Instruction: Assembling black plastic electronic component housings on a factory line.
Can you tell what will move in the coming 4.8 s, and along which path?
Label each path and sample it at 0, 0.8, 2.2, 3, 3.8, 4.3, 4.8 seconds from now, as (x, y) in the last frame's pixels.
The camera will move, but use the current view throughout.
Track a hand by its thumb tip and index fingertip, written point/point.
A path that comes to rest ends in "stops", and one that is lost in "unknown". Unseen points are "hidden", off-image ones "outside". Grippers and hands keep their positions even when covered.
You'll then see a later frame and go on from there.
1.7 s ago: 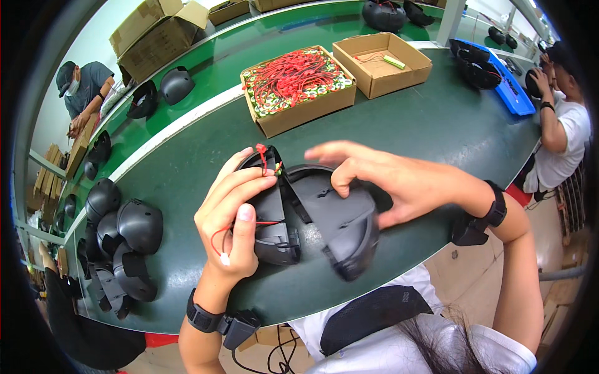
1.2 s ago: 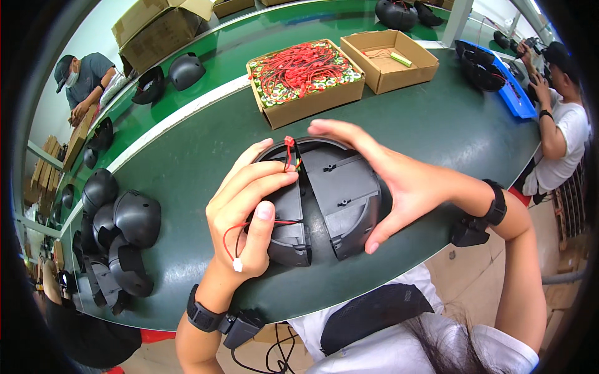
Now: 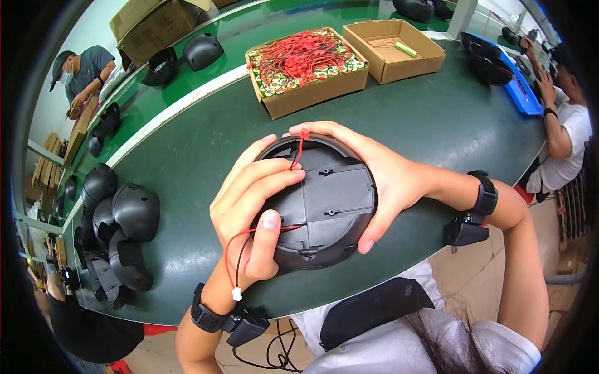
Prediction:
black housing half with wires: (282, 206) (289, 202) (323, 11) stops
black housing cover half: (339, 201) (346, 198) (344, 11) stops
black housing half with wires: (109, 120) (109, 120) (109, 120) (135, 99) (195, 169) (272, 203) (263, 206)
black housing cover half: (202, 52) (202, 52) (259, 38) (176, 180) stops
left hand: (279, 215)/(296, 176) (301, 242)/(228, 148) (302, 193)/(295, 186) (309, 200)/(297, 198) (172, 197)/(191, 156) (265, 202)/(263, 172) (285, 209)/(278, 181)
right hand: (363, 256)/(295, 130) (373, 238)/(271, 166) (242, 42)/(253, 29) (131, 126)/(127, 110) (236, 213)/(238, 180) (318, 176)/(291, 144) (315, 196)/(323, 186)

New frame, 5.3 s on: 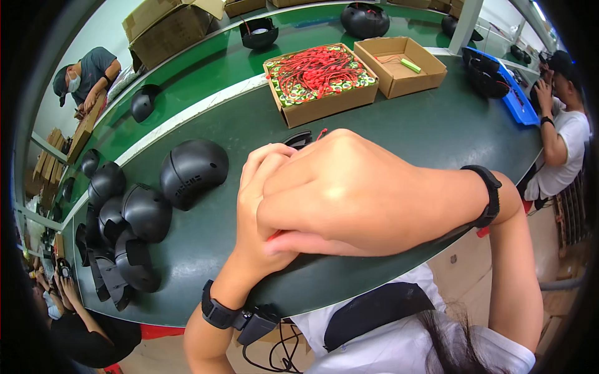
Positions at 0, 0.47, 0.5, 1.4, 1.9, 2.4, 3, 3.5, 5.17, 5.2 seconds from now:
black housing half with wires: (292, 154) (298, 191) (299, 190) (297, 195) (288, 198) (301, 203) (297, 184) (120, 177) (326, 178) (324, 179)
black housing cover half: (194, 173) (194, 173) (194, 173) (194, 173) (194, 173) (194, 173) (194, 173) (136, 220) (347, 195) (347, 195)
left hand: (315, 207)/(314, 181) (302, 201)/(303, 181) (301, 202)/(302, 180) (295, 197)/(302, 178) (283, 198)/(302, 166) (299, 195)/(323, 164) (267, 191)/(293, 155) (102, 207)/(107, 135) (289, 203)/(306, 168) (290, 203)/(309, 169)
right hand: (288, 238)/(294, 220) (338, 197)/(330, 187) (337, 199)/(329, 190) (349, 255)/(320, 206) (332, 147)/(341, 136) (348, 131)/(311, 98) (308, 142)/(283, 128) (194, 195)/(176, 163) (371, 237)/(328, 130) (373, 234)/(329, 130)

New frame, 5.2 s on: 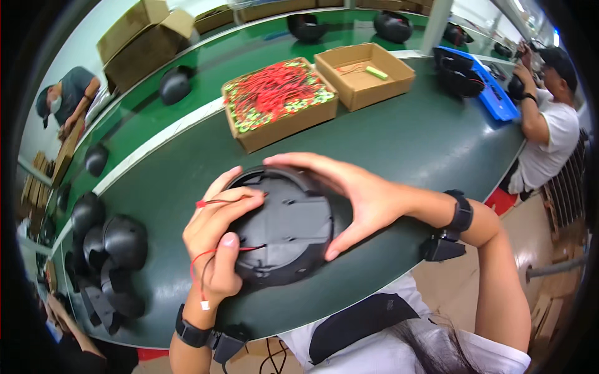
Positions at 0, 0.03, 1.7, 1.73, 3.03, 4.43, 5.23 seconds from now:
black housing half with wires: (249, 227) (250, 227) (261, 236) (262, 236) (259, 233) (261, 229) (219, 173)
black housing cover half: (299, 223) (300, 223) (310, 229) (310, 229) (306, 231) (314, 230) (270, 159)
left hand: (238, 237)/(257, 199) (240, 237)/(259, 200) (257, 251)/(271, 210) (257, 251)/(271, 211) (254, 242)/(276, 204) (255, 231)/(216, 152) (235, 215)/(173, 151)
right hand: (330, 261)/(277, 157) (332, 258)/(279, 157) (294, 219)/(269, 166) (293, 221)/(267, 168) (288, 172)/(254, 172) (295, 182)/(264, 178) (299, 215)/(240, 93)

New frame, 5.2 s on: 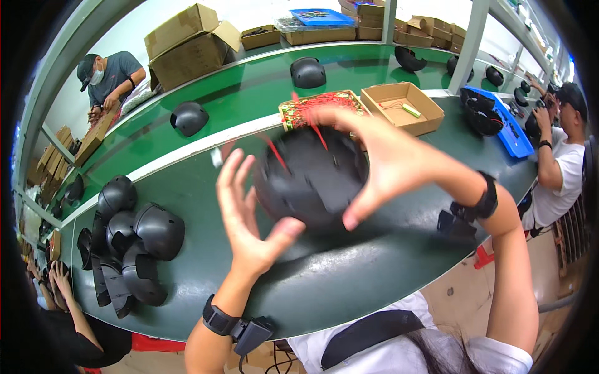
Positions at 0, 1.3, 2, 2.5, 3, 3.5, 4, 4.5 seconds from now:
black housing half with wires: (285, 180) (228, 82) stops
black housing cover half: (337, 174) (246, 76) stops
black housing cover half: (308, 72) (337, 75) (183, 197) stops
black housing cover half: (189, 119) (189, 119) (217, 109) (143, 187) (137, 192) stops
left hand: (295, 218)/(238, 153) (277, 208)/(274, 197) (291, 198)/(288, 205) (289, 196)/(285, 201) (286, 195)/(283, 203) (258, 179)/(266, 176) (134, 241)/(139, 217) (92, 247)/(102, 214)
right hand: (350, 224)/(312, 114) (327, 79)/(324, 61) (191, 111)/(203, 81) (147, 168)/(138, 149) (128, 163)/(120, 160) (552, 138)/(498, 48) unknown

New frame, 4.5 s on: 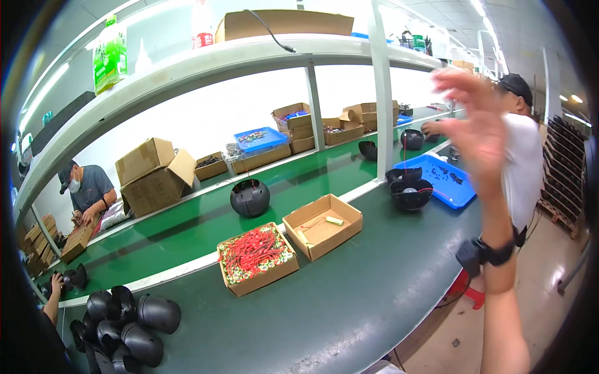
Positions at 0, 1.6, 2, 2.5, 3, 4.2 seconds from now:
black housing half with speaker and wires: (411, 194) (273, 326) (269, 310) (265, 313) (261, 318) (252, 331)
green battery with red lead: (334, 221) (334, 221) (334, 221) (334, 221) hidden (276, 297)
left hand: (99, 328)/(105, 314) (188, 346)/(182, 314) (297, 344)/(276, 302) (283, 329)/(275, 305) (253, 318)/(266, 304) (243, 338)/(259, 326)
right hand: (441, 123)/(445, 77) (288, 307)/(281, 307) (291, 321)/(284, 321) (292, 312)/(288, 303) (305, 230)/(302, 224) (282, 301)/(278, 291)

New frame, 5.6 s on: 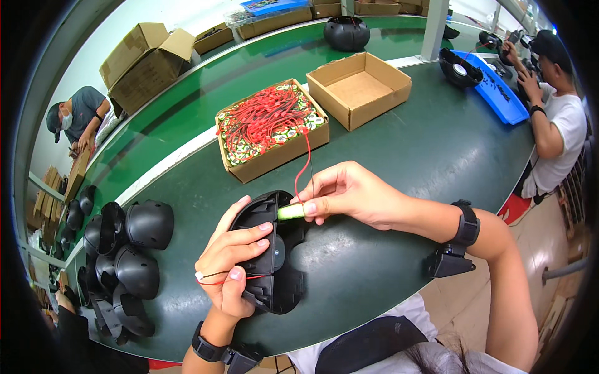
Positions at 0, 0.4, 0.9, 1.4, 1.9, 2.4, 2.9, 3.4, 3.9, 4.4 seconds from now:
black housing cover half: (150, 224) (150, 224) (150, 224) (150, 224) (150, 224) (150, 224) (150, 224) (150, 227) (234, 250) (296, 244)
black housing half with speaker and wires: (269, 252) (270, 253) (275, 254) (284, 256) (284, 259) (289, 260) (288, 251) (76, 250) (116, 231) (247, 247)
green battery with red lead: (293, 211) (294, 217) (293, 216) (298, 221) (304, 228) (191, 244) (94, 248) (45, 243) (83, 215) hidden
left hand: (245, 268)/(267, 243) (248, 271)/(268, 243) (255, 270)/(276, 245) (278, 267)/(295, 236) (270, 266)/(293, 230) (269, 272)/(293, 230) (268, 254)/(294, 222) (66, 277)/(54, 238) (91, 244)/(93, 206) (238, 252)/(260, 220)
right hand: (304, 213)/(294, 207) (301, 220)/(279, 190) (298, 217)/(285, 198) (300, 256)/(286, 250) (300, 223)/(270, 196) (298, 224)/(271, 199) (297, 219)/(272, 191) (145, 226)/(139, 185) (271, 252)/(227, 237) (324, 289)/(267, 188)

